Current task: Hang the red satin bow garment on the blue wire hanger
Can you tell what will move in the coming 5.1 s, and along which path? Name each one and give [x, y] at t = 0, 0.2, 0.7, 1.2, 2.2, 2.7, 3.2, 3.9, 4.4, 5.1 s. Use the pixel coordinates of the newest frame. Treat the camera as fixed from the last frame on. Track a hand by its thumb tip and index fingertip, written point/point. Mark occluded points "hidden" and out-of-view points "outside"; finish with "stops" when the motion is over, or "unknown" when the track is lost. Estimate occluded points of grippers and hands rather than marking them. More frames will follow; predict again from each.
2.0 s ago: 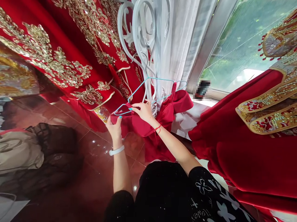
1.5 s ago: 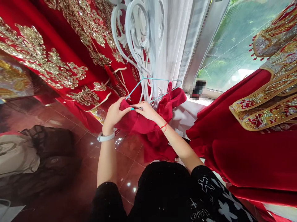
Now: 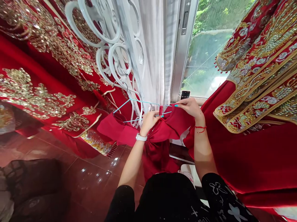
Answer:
red satin bow garment: [154, 141] [153, 141] [153, 146] [155, 144] [145, 144] [146, 145] [147, 138] [147, 153] [149, 155] [150, 150]
blue wire hanger: [138, 110] [136, 110] [134, 111] [135, 110] [132, 111] [132, 112] [132, 114] [125, 116] stops
left hand: [161, 116]/[161, 115] [159, 116]/[160, 114] [161, 118]/[159, 113] [157, 119]/[158, 115] [114, 124]/[107, 117] [112, 125]/[107, 117] [89, 131]/[85, 125] [108, 143]/[108, 138] [111, 143]/[113, 138] [109, 144]/[111, 141]
right hand: [175, 105]/[172, 106] [163, 103]/[160, 104] [167, 111]/[165, 106] [171, 120]/[170, 110] [160, 108]/[157, 101] [161, 105]/[157, 102] [169, 100]/[162, 97] [172, 122]/[169, 121] [173, 121]/[172, 125] [170, 114]/[171, 107]

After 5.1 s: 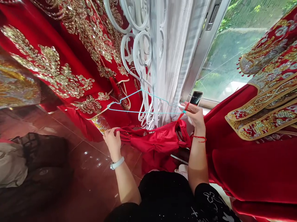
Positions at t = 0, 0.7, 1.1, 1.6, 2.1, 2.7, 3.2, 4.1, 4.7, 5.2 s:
red satin bow garment: [155, 143] [157, 146] [160, 151] [152, 148] [152, 144] [155, 142] [155, 140] [151, 141] [155, 138] [155, 138]
blue wire hanger: [144, 104] [150, 106] [150, 104] [139, 104] [147, 106] [149, 104] [145, 102] [148, 104] stops
left hand: [117, 131]/[119, 129] [126, 134]/[123, 127] [129, 137]/[122, 125] [123, 138]/[122, 133] [110, 126]/[110, 122] [126, 111]/[122, 96] [131, 134]/[133, 132] [124, 115]/[114, 104] [128, 117]/[126, 110] [127, 111]/[127, 111]
right hand: [181, 111]/[182, 105] [184, 121]/[183, 115] [174, 120]/[174, 116] [162, 112]/[161, 112] [171, 98]/[169, 99] [170, 96]/[169, 97] [126, 119]/[121, 114] [130, 121]/[128, 122] [174, 121]/[176, 116] [189, 115]/[188, 116]

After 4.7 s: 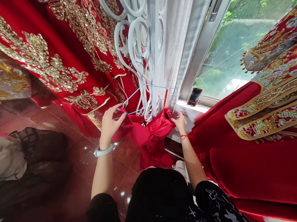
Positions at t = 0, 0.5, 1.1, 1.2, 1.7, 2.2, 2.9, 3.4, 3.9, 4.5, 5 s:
red satin bow garment: [152, 136] [153, 136] [156, 135] [156, 137] [154, 137] [156, 127] [154, 127] [151, 133] [154, 133] stops
left hand: [125, 114]/[123, 107] [124, 108]/[124, 108] [126, 109]/[127, 109] [127, 109]/[127, 110] [124, 110]/[125, 110] [122, 118]/[111, 106] [124, 108]/[123, 107] [124, 107]/[123, 103] [168, 106]/[166, 105] [170, 106]/[166, 110] [166, 108]/[164, 111]
right hand: [173, 118]/[175, 114] [188, 113]/[187, 114] [178, 95]/[177, 96] [176, 96]/[175, 96] [174, 100]/[171, 93] [124, 113]/[121, 107] [124, 114]/[122, 114] [174, 103]/[175, 95] [179, 112]/[178, 109] [186, 97]/[184, 98] [179, 95]/[178, 99]

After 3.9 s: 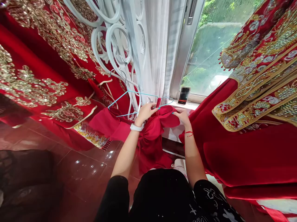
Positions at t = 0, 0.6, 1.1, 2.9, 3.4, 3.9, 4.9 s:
right hand: [170, 112]/[170, 110] [175, 98]/[174, 98] [169, 96]/[168, 100] [169, 176]/[164, 176] unknown

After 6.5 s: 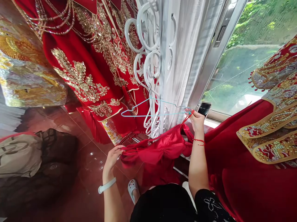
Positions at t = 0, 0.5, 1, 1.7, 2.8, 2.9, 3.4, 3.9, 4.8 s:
blue wire hanger: [153, 108] [146, 110] [152, 110] [155, 113] [152, 111] [152, 111] [155, 111] stops
left hand: [125, 149]/[124, 148] [128, 152]/[130, 152] [122, 145]/[123, 143] [132, 120]/[113, 104] [123, 137]/[121, 136] [119, 133]/[116, 130] [134, 121]/[135, 114] [132, 128]/[127, 120] [133, 119]/[134, 118]
right hand: [187, 113]/[187, 111] [169, 116]/[169, 117] [174, 112]/[171, 107] [181, 110]/[173, 107] [137, 126]/[134, 127] [137, 126]/[134, 127] [138, 127]/[134, 128] [139, 128]/[135, 129] [198, 124]/[196, 124]

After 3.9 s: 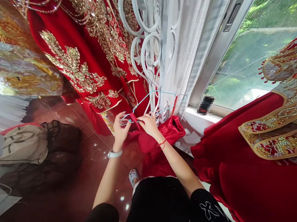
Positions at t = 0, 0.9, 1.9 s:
left hand: [131, 121]/[126, 113] [132, 111]/[133, 111] [135, 112]/[135, 112]
right hand: [138, 121]/[134, 122] [199, 118]/[197, 119] [180, 107]/[176, 94]

